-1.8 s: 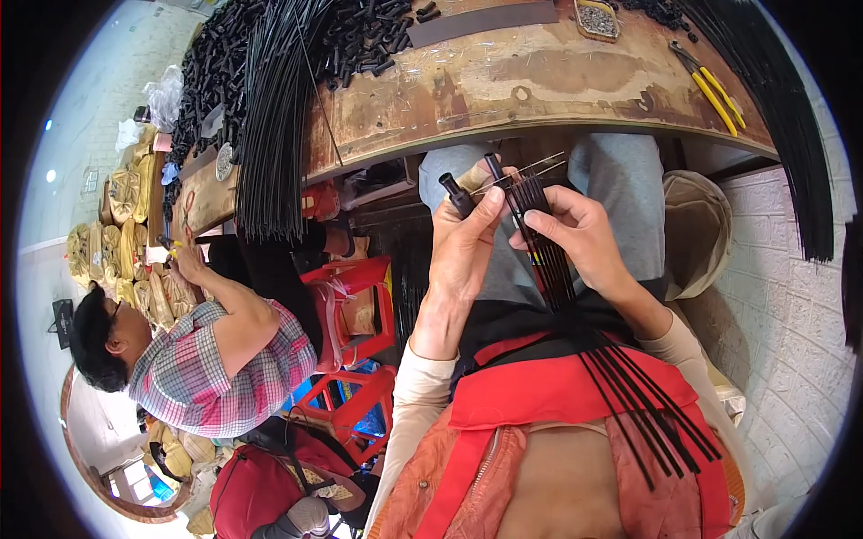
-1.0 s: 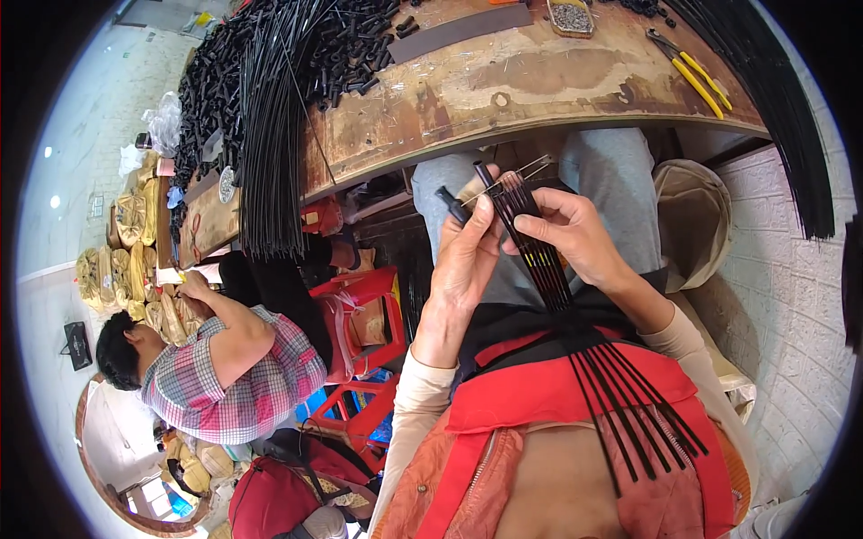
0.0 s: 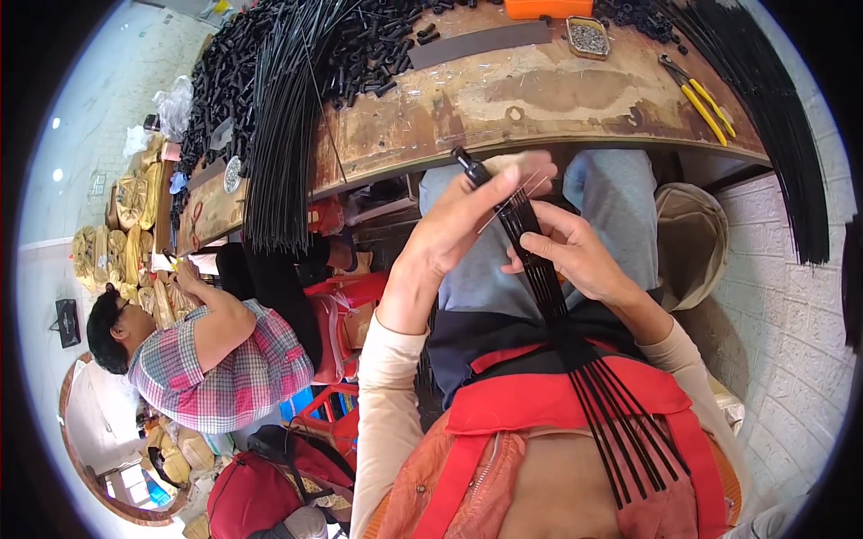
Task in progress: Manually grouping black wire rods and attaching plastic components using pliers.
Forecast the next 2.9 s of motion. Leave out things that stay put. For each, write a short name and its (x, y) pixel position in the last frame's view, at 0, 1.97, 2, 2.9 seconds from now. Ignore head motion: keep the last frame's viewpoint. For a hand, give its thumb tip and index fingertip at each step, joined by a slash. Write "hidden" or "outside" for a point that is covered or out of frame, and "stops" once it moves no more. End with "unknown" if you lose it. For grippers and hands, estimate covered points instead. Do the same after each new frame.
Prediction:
black plastic tube fitting: (472, 167) (498, 164) stops
left hand: (509, 162)/(541, 163) (499, 189)/(482, 147) (499, 192)/(479, 146) (502, 204)/(490, 153)
right hand: (526, 237)/(510, 225) (534, 226)/(516, 208) (534, 226)/(517, 208) (531, 231)/(512, 218)

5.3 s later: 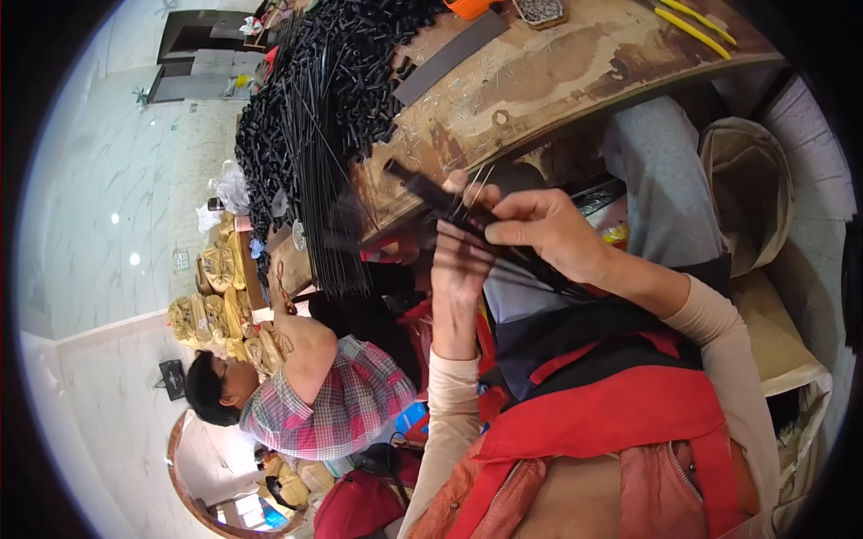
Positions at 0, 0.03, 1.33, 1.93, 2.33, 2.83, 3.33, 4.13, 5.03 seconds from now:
bundle of black wire rods: (519, 259) (517, 257) (493, 261) (498, 259) (494, 268) (504, 277) (506, 238) (507, 229) (510, 250)
black plastic tube fitting: (423, 189) (428, 179) (423, 186) (428, 186) (421, 204) (434, 214) (445, 189) (486, 176) (498, 186)
yellow-handled pliers: (685, 19) (685, 19) (685, 19) (685, 19) (685, 19) (685, 19) (685, 19) (613, 210) (603, 229)
left hand: (438, 220)/(450, 192) (445, 209)/(458, 185) (475, 212)/(468, 203) (481, 209)/(477, 200) (476, 237)/(475, 216) (487, 236)/(490, 223) (496, 209)/(510, 207) (543, 217)/(542, 175) (544, 231)/(545, 186)
right hand: (488, 240)/(479, 234) (493, 228)/(483, 219) (487, 227)/(490, 212) (497, 224)/(495, 212) (492, 243)/(496, 238) (497, 243)/(472, 238) (617, 120)/(611, 81) (640, 217)/(588, 178) (626, 238)/(569, 196)

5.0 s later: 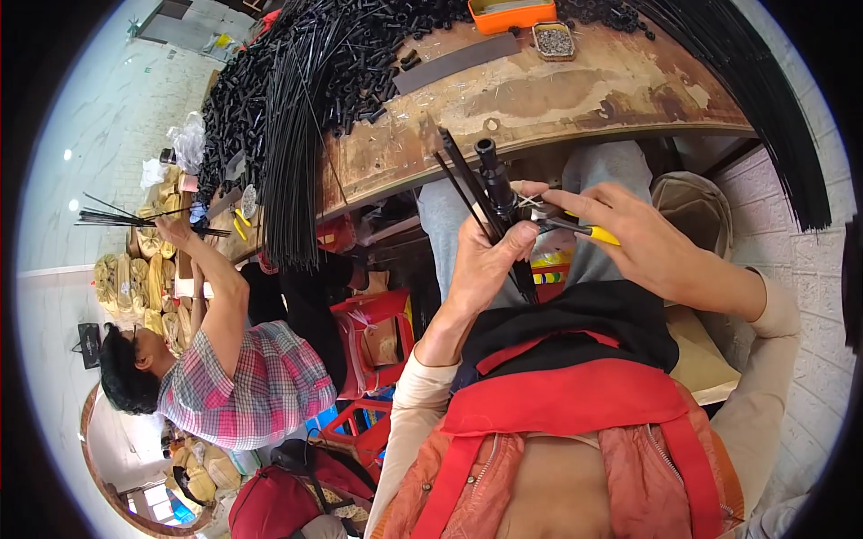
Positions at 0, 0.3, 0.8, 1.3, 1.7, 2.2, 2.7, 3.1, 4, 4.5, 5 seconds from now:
bundle of black wire rods: (494, 234) (489, 234) (493, 235) (499, 252) (481, 247) (481, 242) (484, 246) (477, 238) (474, 236) (477, 235) (482, 227)
black plastic tube fitting: (495, 177) (491, 181) (492, 183) (507, 202) (488, 191) (483, 193) (487, 193) (473, 188) (469, 183) (481, 183) (481, 172)
yellow-handled pliers: (580, 228) (582, 218) (586, 223) (607, 253) (572, 251) (574, 253) (577, 236) (563, 200) (560, 196) (577, 217) (575, 203)
left hand: (533, 219)/(531, 186) (533, 230)/(531, 188) (535, 233)/(535, 190) (543, 253)/(548, 206) (517, 236)/(531, 205) (514, 245)/(518, 237) (521, 234)/(522, 201) (511, 225)/(508, 222) (511, 222)/(504, 233) (514, 227)/(511, 234) (517, 211)/(517, 214)
right hand: (594, 240)/(556, 196) (604, 222)/(557, 182) (610, 247)/(610, 209) (633, 302)/(631, 270) (581, 260)/(595, 273) (581, 250)/(606, 297) (576, 255)/(579, 244) (589, 202)/(550, 162) (591, 191)/(543, 152) (603, 245)/(567, 194) (600, 214)/(592, 187)

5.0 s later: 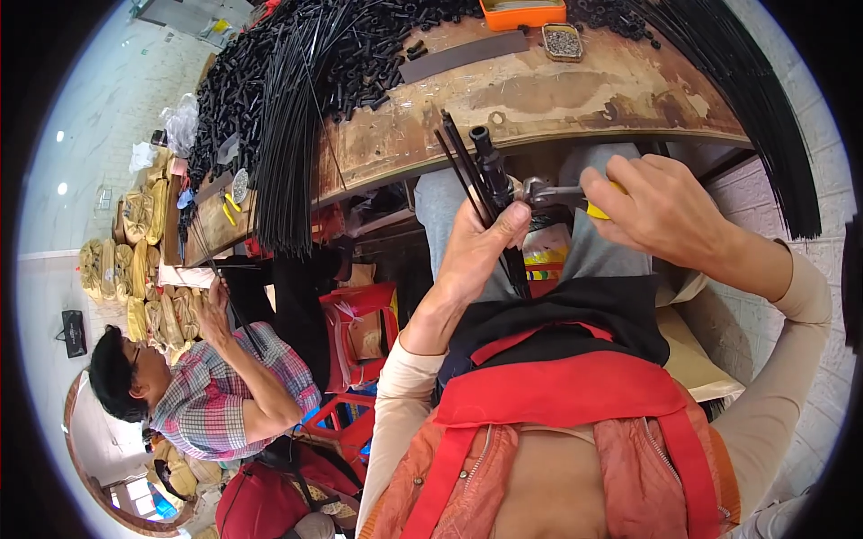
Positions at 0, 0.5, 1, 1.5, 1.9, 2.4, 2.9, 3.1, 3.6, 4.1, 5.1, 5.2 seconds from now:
bundle of black wire rods: (488, 218) (485, 212) (485, 212) (484, 223) (479, 218) (487, 219) (481, 189) (490, 172) (470, 187) (458, 215) (472, 211) (471, 211)
black plastic tube fitting: (489, 163) (494, 156) (499, 162) (503, 183) (487, 169) (501, 176) (481, 144) (495, 134) (473, 146) (457, 165) (475, 158) (475, 158)
yellow-handled pliers: (583, 198) (573, 193) (582, 222) (594, 247) (567, 225) (581, 231) (589, 107) (565, 44) (554, 15) (580, 61) (584, 142) (584, 150)
left hand: (525, 203)/(522, 207) (517, 198)/(515, 164) (523, 205)/(532, 180) (519, 221)/(538, 199) (511, 212)/(523, 195) (521, 222)/(522, 208) (501, 171)/(515, 159) (510, 161)/(523, 155) (494, 174)/(507, 163) (476, 199)/(491, 173) (476, 187)/(505, 164) (471, 190)/(506, 164)
right hand: (604, 211)/(599, 184) (601, 230)/(571, 175) (610, 270)/(589, 235) (607, 279)/(591, 257) (570, 246)/(572, 239) (577, 255)/(599, 276) (596, 119)/(593, 108) (584, 54)/(575, 44) (565, 35)/(565, 34) (556, 73)/(549, 77) (540, 182)/(538, 174) (538, 184)/(537, 177)

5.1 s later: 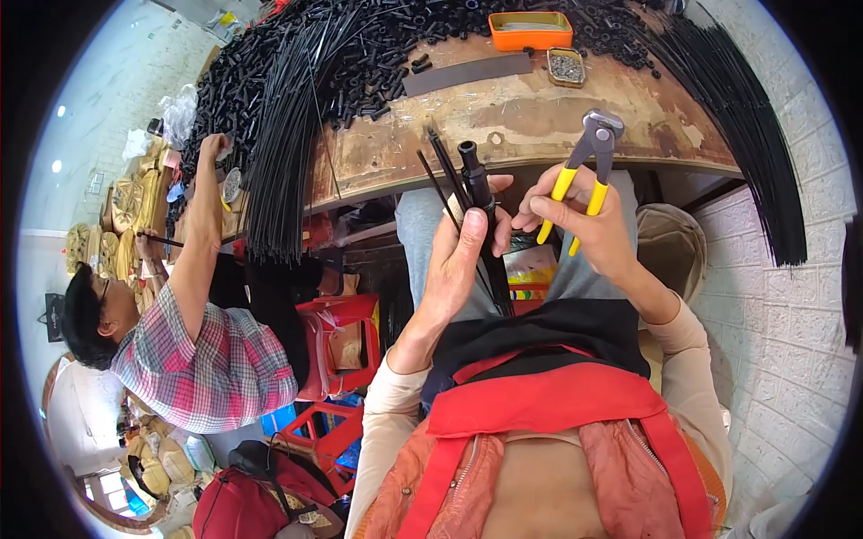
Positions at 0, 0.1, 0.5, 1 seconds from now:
black plastic tube fitting: (476, 177) (476, 177) (485, 183) (489, 189)
yellow-handled pliers: (584, 168) (583, 176) (555, 181) (559, 202)
right hand: (538, 205)/(536, 196) (536, 206)/(535, 200) (522, 208)/(515, 216) (520, 219)/(522, 210)

